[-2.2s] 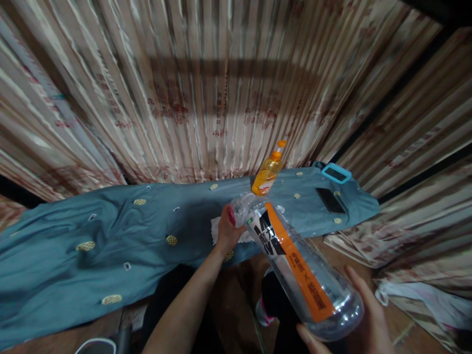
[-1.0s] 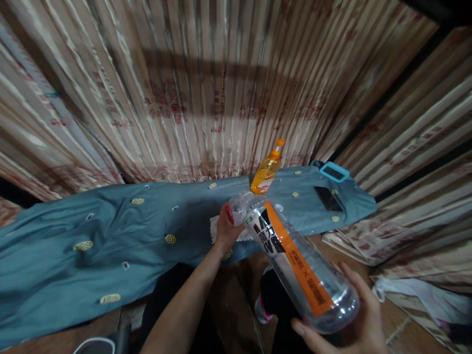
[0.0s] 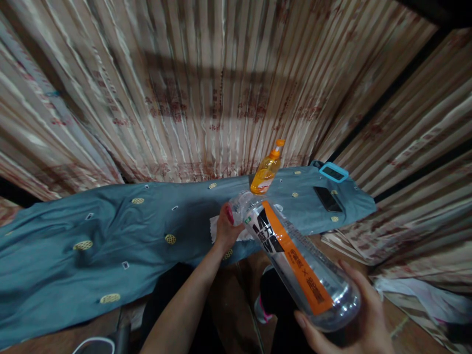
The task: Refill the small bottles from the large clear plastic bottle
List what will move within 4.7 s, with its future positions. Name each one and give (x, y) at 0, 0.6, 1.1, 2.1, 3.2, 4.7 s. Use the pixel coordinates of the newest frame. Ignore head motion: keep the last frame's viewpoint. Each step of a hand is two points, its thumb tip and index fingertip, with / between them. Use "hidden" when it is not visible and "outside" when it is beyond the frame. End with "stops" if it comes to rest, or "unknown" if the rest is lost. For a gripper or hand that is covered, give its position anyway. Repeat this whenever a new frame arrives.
large clear plastic bottle with orange label: (299, 264) (299, 264) (300, 264) (294, 263) (287, 259) (285, 259)
right hand: (300, 301)/(347, 264) (300, 301)/(346, 263) (300, 298)/(348, 261) (298, 300)/(340, 266) (294, 298)/(333, 267) (289, 300)/(331, 268)

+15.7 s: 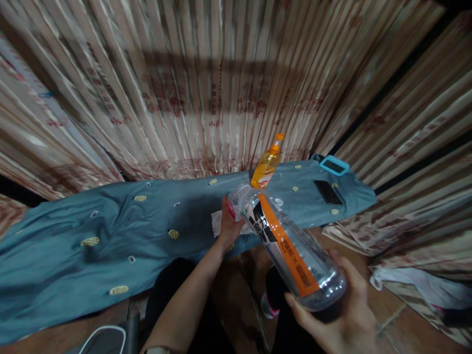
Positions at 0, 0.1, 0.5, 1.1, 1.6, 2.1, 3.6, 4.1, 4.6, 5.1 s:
right hand: (293, 287)/(337, 252) (291, 287)/(335, 252) (290, 285)/(335, 250) (293, 284)/(335, 248) (296, 282)/(336, 244) stops

